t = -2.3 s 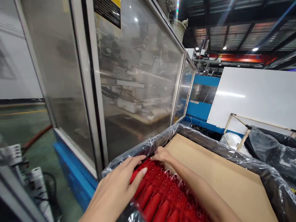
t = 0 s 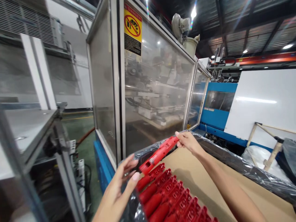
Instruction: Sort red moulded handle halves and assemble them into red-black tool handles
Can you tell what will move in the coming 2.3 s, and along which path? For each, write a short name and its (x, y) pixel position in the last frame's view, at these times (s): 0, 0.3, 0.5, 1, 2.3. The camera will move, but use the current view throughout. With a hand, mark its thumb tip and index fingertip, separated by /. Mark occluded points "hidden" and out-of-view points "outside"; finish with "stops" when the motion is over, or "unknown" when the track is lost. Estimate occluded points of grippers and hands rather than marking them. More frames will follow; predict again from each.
red moulded handle half: (160, 155) (179, 161) (173, 162) (181, 168) (181, 168)
red moulded handle half: (150, 177) (150, 177) (150, 177) (155, 165) (167, 162)
left hand: (138, 170)/(137, 159) (151, 171)/(153, 165) (151, 171)/(151, 162) (151, 170)/(148, 157) (152, 179)/(150, 160)
right hand: (173, 132)/(177, 145) (185, 154)/(187, 154) (174, 160)/(172, 159) (164, 159)/(163, 159) (176, 140)/(184, 153)

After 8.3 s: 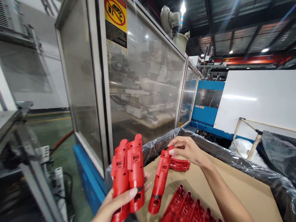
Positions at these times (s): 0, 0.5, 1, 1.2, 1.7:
red moulded handle half: (160, 180) (155, 186) (161, 175) (182, 167) (200, 177)
right hand: (168, 153)/(169, 150) (159, 156)/(160, 150) (168, 138)/(168, 138) (176, 137)/(175, 144) (174, 192)/(179, 184)

